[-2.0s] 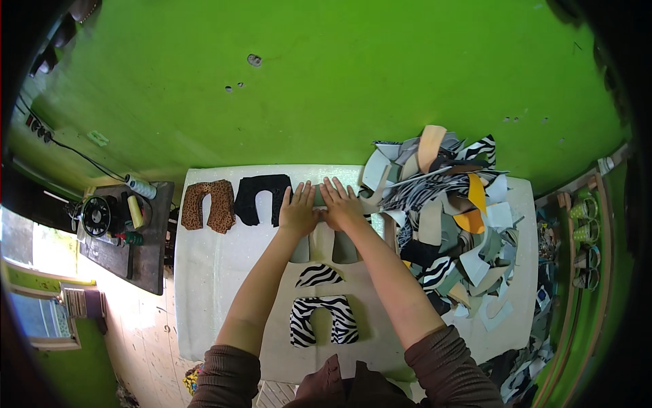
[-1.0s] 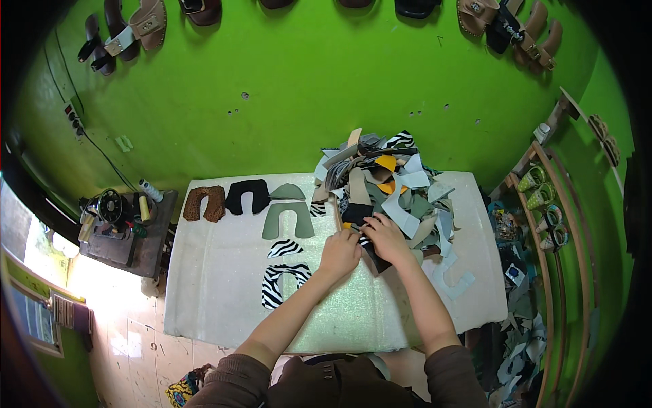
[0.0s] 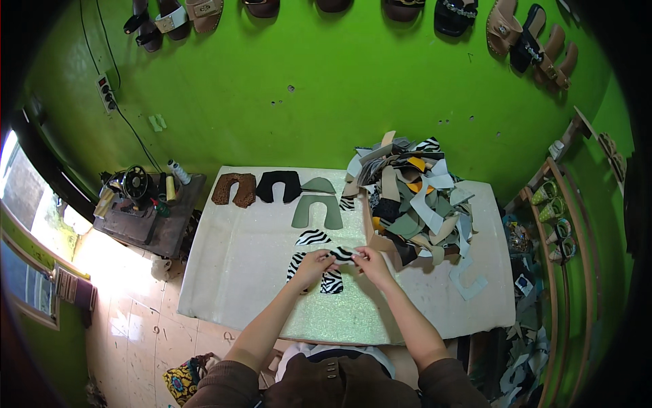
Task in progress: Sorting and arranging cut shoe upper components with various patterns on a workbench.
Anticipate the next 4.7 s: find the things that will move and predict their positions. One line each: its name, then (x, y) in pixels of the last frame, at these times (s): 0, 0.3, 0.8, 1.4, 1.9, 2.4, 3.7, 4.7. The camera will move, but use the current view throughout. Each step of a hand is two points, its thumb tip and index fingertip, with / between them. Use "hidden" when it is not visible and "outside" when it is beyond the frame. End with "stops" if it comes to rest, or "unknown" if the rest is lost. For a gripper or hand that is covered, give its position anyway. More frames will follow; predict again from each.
zebra-print half-moon piece: (343, 254) (327, 254) (319, 242) (314, 241) stops
zebra-print U-shaped piece: hidden hidden hidden hidden hidden hidden (425, 198) (316, 257)
left hand: (334, 256)/(337, 257) (318, 258)/(316, 261) (309, 248)/(306, 244) (306, 247)/(301, 244) (309, 249)/(308, 244) (328, 250)/(331, 237) (399, 203)/(403, 200) (302, 264)/(294, 263)
right hand: (352, 257)/(354, 250) (334, 254)/(338, 249) (333, 243)/(333, 239) (328, 244)/(327, 242) (335, 253)/(333, 247) (347, 251)/(346, 244) (431, 215)/(423, 209) (332, 268)/(335, 258)

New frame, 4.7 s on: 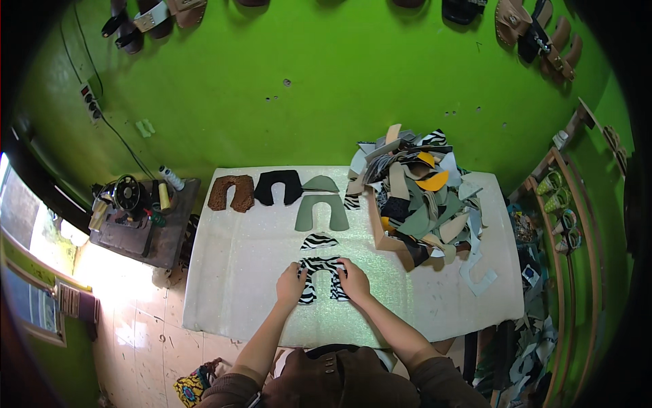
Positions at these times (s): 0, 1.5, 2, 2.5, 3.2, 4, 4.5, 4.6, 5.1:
green half-moon piece: hidden hidden hidden hidden (422, 231) (373, 247) (355, 252) (353, 251) (326, 224)
left hand: (306, 269)/(298, 268) (317, 267)/(315, 257) (320, 273)/(314, 254) (319, 277)/(315, 257) (382, 243)/(383, 230) (364, 247)/(366, 241) (345, 252)/(346, 255) (340, 252)/(341, 254) (310, 231)/(309, 232)
right hand: (338, 271)/(340, 260) (330, 266)/(322, 257) (325, 274)/(325, 256) (326, 275)/(326, 257) (417, 225)/(427, 221) (374, 250)/(377, 248) (363, 261)/(362, 262) (364, 257)/(362, 259) (343, 230)/(347, 232)

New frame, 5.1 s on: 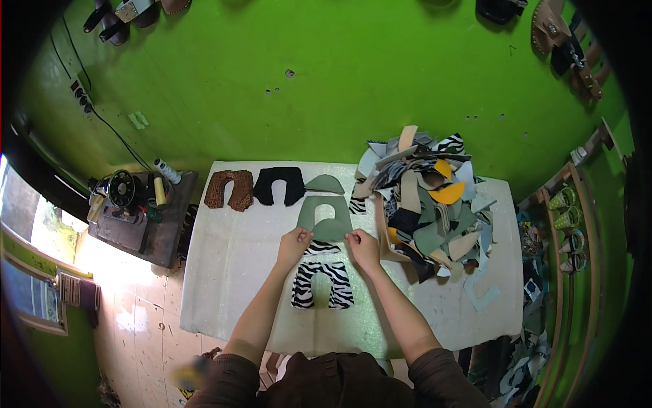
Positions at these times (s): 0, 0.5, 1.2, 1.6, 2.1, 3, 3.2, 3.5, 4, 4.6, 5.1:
green half-moon piece: (329, 231) (325, 185) stops
stack of green U-shaped pieces: hidden hidden hidden hidden (431, 236) (431, 236) (431, 236) (431, 236) (458, 229) (466, 213) (447, 228)
yellow half-moon piece with tan back: (448, 194) (448, 194) (448, 194) (448, 194) (448, 194) (448, 194) (448, 194) (448, 194) (473, 195) hidden hidden
left hand: (312, 234)/(310, 236) (309, 189)/(306, 190) (313, 193)/(311, 187) (316, 192)/(314, 183) (329, 249)/(329, 242) (387, 268)/(393, 254) (395, 267)/(401, 252) (400, 248)/(404, 235) (397, 232)/(399, 221) (444, 217)/(427, 187) (419, 229)/(419, 233)
right hand: (347, 235)/(350, 237) (343, 194)/(348, 200) (341, 191)/(346, 192) (337, 192)/(342, 189) (342, 251)/(340, 245) (390, 277)/(387, 273) (403, 271)/(403, 263) (428, 232)/(438, 214) (470, 203)/(471, 198) (480, 200)/(474, 191) (460, 220)/(455, 210)

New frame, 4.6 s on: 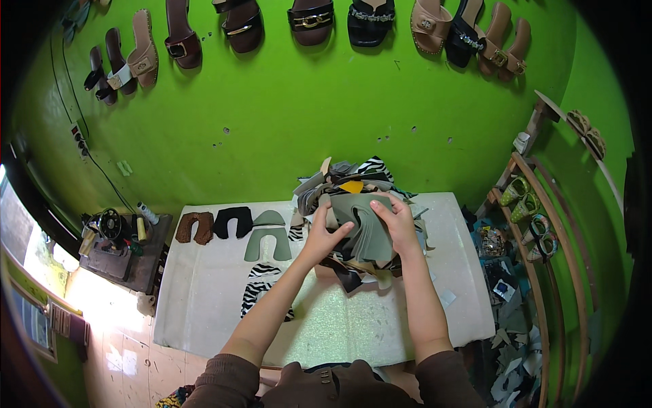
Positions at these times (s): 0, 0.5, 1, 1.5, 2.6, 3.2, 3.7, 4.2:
stack of green U-shaped pieces: (363, 216) (358, 235) (347, 240) (347, 243) (354, 248) (343, 258) (337, 261) (347, 249)
left hand: (351, 226)/(337, 204) (336, 241)/(340, 246) (335, 253)/(326, 238) (341, 258)/(331, 239) (338, 254)/(338, 248) (342, 255)/(348, 252) (348, 257)/(349, 253) (340, 252)/(339, 244)
right hand: (375, 202)/(371, 197) (373, 228)/(370, 221) (361, 243)/(366, 232) (361, 254)/(362, 240) (365, 249)/(365, 241) (359, 257)/(353, 244) (353, 257)/(339, 245) (364, 258)/(364, 250)

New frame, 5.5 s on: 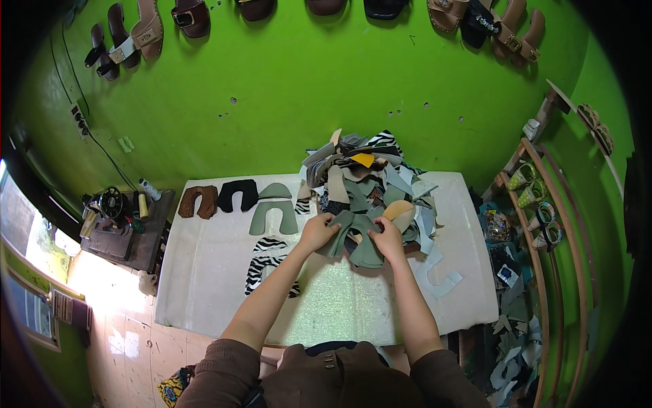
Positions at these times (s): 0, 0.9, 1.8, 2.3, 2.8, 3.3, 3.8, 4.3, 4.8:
stack of green U-shaped pieces: (356, 223) (323, 261) (269, 228) (277, 200) (274, 206) stops
left hand: (340, 225)/(334, 221) (311, 259)/(317, 257) (257, 246)/(263, 244) (264, 218)/(266, 219) (264, 221)/(257, 213) (269, 229)/(258, 212) (266, 232)/(259, 220) (277, 227)/(275, 211) (280, 227)/(279, 212)
right hand: (369, 232)/(374, 221) (337, 275)/(324, 256) (293, 250)/(290, 245) (296, 220)/(297, 213) (296, 221)/(302, 214) (286, 227)/(296, 213) (284, 222)/(288, 209) stops

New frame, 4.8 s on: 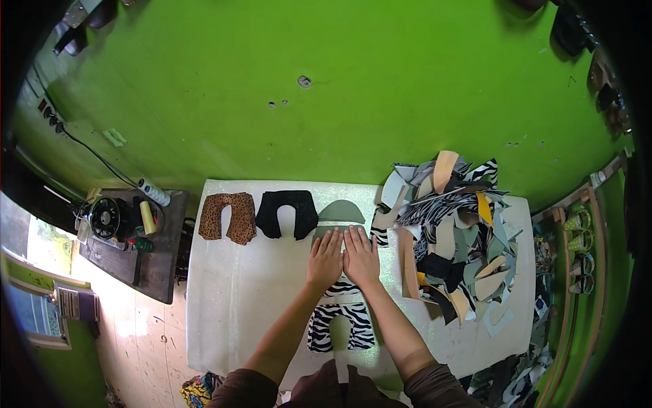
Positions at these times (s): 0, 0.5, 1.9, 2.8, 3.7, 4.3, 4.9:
yellow half-moon piece with tan back: (490, 285) (490, 285) (490, 285) (451, 306) (436, 292) (435, 283) (436, 290)
yellow half-moon piece with tan back: (490, 266) (490, 266) (490, 266) (490, 266) (481, 263) (477, 273) (465, 289)
left hand: (341, 254)/(340, 234) (342, 295)/(343, 277) (418, 320)/(419, 302) (448, 309)/(445, 296) (424, 293)/(428, 284) (426, 284)/(430, 276) (426, 283)/(437, 281)
right hand: (346, 251)/(348, 232) (357, 285)/(362, 283) (434, 322)/(432, 315) (458, 310)/(462, 298) (467, 268)/(490, 246) (479, 268)/(483, 263) (477, 283)/(475, 276)

